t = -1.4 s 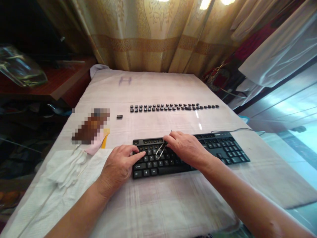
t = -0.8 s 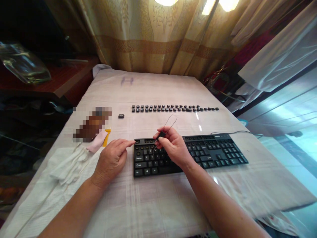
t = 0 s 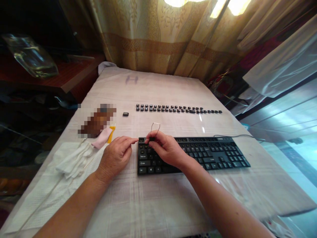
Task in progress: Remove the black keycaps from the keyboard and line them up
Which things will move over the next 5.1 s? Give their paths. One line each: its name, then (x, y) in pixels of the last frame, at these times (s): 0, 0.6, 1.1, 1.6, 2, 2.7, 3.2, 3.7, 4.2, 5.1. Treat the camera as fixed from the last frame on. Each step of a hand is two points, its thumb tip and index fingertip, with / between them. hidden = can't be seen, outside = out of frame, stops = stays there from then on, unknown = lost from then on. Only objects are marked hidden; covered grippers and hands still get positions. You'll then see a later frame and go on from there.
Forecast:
wire keycap puller with black handle: (153, 139) (155, 142) (162, 139) (164, 138) (164, 141) (184, 129) (180, 130) (180, 130) (180, 131) (181, 142)
small black keycap: (149, 151) (149, 151) (149, 151) (148, 153) (147, 149) (126, 125) (133, 114) (130, 114) stops
left hand: (129, 145)/(138, 141) (129, 146)/(139, 141) (146, 158)/(149, 149) (149, 156)/(149, 148) (145, 152)/(147, 149) (125, 126)/(126, 123) (131, 115)/(133, 113) (128, 115)/(130, 114) (127, 117)/(129, 112) (126, 117)/(128, 113)
right hand: (150, 142)/(147, 140) (150, 145)/(149, 145) (156, 140)/(156, 139) (159, 139)/(158, 140) (158, 142)/(156, 142) (178, 126)/(175, 127) (174, 129)/(171, 129) (174, 130)/(172, 130) (174, 130)/(171, 130) (184, 140)/(173, 140)

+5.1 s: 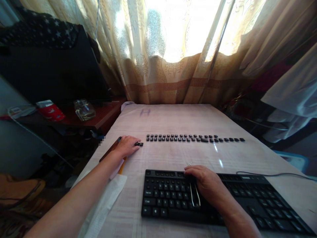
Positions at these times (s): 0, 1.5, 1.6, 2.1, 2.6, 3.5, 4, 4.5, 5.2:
wire keycap puller with black handle: (192, 178) (199, 179) (199, 179) (190, 177) (194, 177) (202, 164) (190, 163) (176, 171) (168, 178)
left hand: (138, 147)/(141, 142) (143, 177)/(146, 169) (144, 177)/(147, 169) (144, 178)/(148, 169) stops
right hand: (196, 176)/(183, 175) (205, 175)/(188, 169) (205, 176)/(188, 169) (193, 177)/(186, 170) (196, 177)/(188, 171) (194, 163)/(190, 160) (181, 164)/(183, 164) (169, 174)/(169, 174) (165, 182)/(161, 181)

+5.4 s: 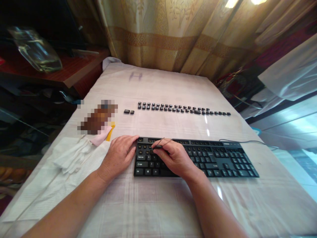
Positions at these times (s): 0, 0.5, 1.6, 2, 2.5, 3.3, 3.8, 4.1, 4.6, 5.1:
wire keycap puller with black handle: (158, 147) (159, 144) (172, 136) (168, 139) (164, 143) (168, 147) (162, 149) (166, 152) (173, 159) (173, 159)
small black keycap: (152, 152) (152, 152) (152, 152) (151, 153) (149, 155) (140, 145) (142, 146) (144, 149) (141, 137) (138, 114)
left hand: (135, 146)/(139, 138) (135, 147)/(139, 137) (141, 152)/(139, 137) (149, 158)/(149, 147) (147, 156)/(150, 150) (138, 148)/(141, 143) (140, 148)/(142, 143) (141, 150)/(141, 146) (135, 145)/(134, 136) (128, 139)/(130, 132)
right hand: (154, 149)/(152, 152) (155, 147)/(151, 148) (168, 137)/(166, 139) (161, 142)/(159, 143) (158, 147)/(153, 144) (171, 146)/(161, 142) (162, 146)/(156, 141) (147, 150)/(143, 147) (144, 139)/(141, 136) (140, 115)/(138, 113)

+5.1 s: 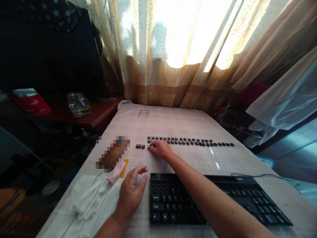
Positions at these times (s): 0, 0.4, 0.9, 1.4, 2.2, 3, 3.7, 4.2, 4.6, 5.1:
wire keycap puller with black handle: (192, 199) (192, 199) (192, 199) (192, 199) (192, 199) (190, 170) (219, 170) (208, 192) (187, 187) (181, 192)
left hand: (144, 175)/(145, 168) (145, 175)/(146, 169) (146, 176)/(147, 169) (145, 176)/(147, 170) (147, 177)/(148, 170) (153, 182)/(153, 169) (151, 179)/(153, 173) (152, 180)/(153, 179) (152, 181)/(152, 176) (153, 183)/(154, 178)
right hand: (151, 148)/(149, 146) (150, 147)/(148, 145) (150, 148)/(148, 145) (151, 148)/(149, 144) (187, 179)/(177, 175) (187, 168)/(185, 166) (199, 164)/(199, 165) (184, 187)/(184, 181) (176, 189)/(175, 189) (174, 192)/(180, 200)

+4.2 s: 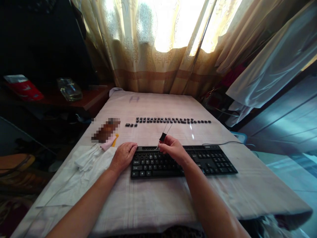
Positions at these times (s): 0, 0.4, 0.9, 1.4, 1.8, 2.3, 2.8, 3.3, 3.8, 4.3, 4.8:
wire keycap puller with black handle: (163, 137) (156, 144) (152, 148) (149, 151) (151, 150) (153, 149) (155, 150) (160, 145) (162, 143) (156, 147) (157, 148)
small black keycap: hidden hidden hidden hidden hidden hidden (149, 155) (149, 155) (149, 155) (147, 153) (143, 150)
left hand: (136, 145)/(138, 147) (135, 146)/(137, 144) (136, 147)/(138, 145) (141, 151)/(146, 149) (146, 153)/(150, 148) (143, 149)/(147, 147) (139, 149)/(143, 146) (139, 148)/(143, 146) (146, 153)/(145, 149) (148, 155)/(147, 153) (144, 153)/(146, 146)
right hand: (157, 145)/(159, 143) (153, 150)/(153, 150) (152, 152)/(156, 156) (150, 155)/(146, 155) (150, 154)/(147, 155) (149, 153)/(147, 155) (151, 153)/(148, 156) (153, 150)/(150, 153) (155, 146)/(153, 150) (150, 150)/(145, 151) (154, 148)/(149, 146)

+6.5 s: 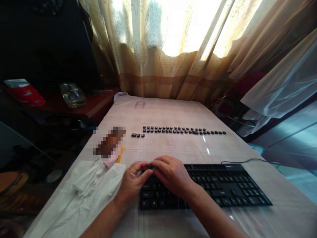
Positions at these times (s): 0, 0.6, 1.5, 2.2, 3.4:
wire keycap puller with black handle: hidden (178, 177) (178, 177) (178, 177) (188, 167)
small black keycap: (151, 167) (150, 136) stops
left hand: (151, 169)/(151, 167) (138, 157)/(140, 153) (139, 157)/(141, 154) (140, 157)/(142, 153) (142, 158)/(143, 153)
right hand: (152, 168)/(149, 166) (151, 138)/(150, 137) (149, 137)/(148, 136) (171, 150)/(167, 150) (187, 169)/(182, 164)

